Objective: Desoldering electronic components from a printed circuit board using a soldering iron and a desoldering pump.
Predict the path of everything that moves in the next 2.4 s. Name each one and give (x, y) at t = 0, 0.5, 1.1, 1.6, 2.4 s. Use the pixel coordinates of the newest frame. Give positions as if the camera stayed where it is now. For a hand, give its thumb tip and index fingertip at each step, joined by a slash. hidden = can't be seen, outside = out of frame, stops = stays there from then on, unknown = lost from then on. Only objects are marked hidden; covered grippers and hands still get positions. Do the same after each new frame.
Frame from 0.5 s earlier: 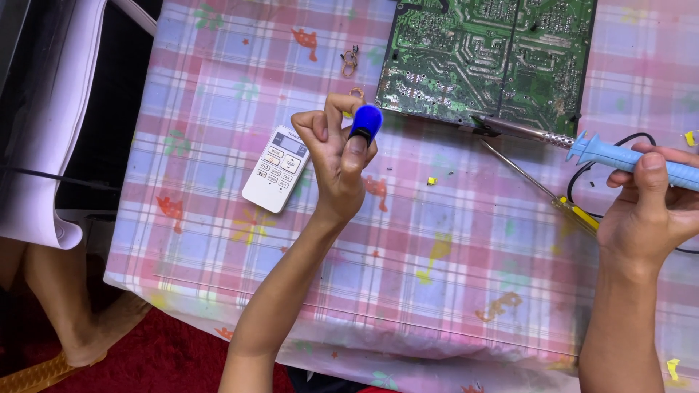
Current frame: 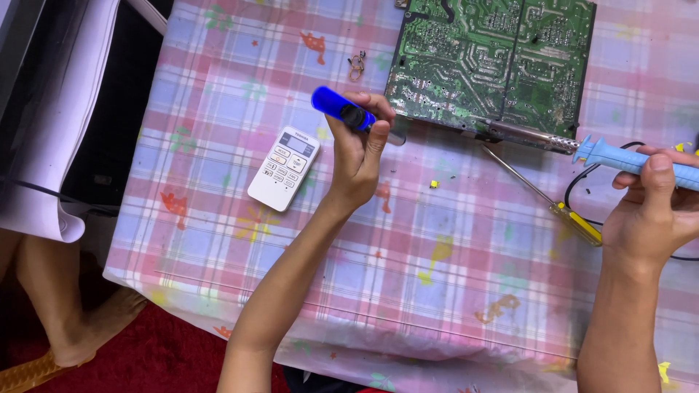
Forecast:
blue and silver desoldering pump: (356, 116) (372, 122) (404, 131) stops
light blue soldering iron: (598, 153) (595, 154) (603, 135) (608, 130) (606, 138)
left hand: (380, 122)/(366, 101) (393, 128)/(381, 114) (424, 145)/(411, 122) (427, 147)/(413, 129) (423, 141)/(407, 126)
right hand: (660, 158)/(664, 160) (650, 156)/(654, 162) (662, 125)/(672, 133) (656, 114)/(658, 132) (650, 126)/(654, 129)

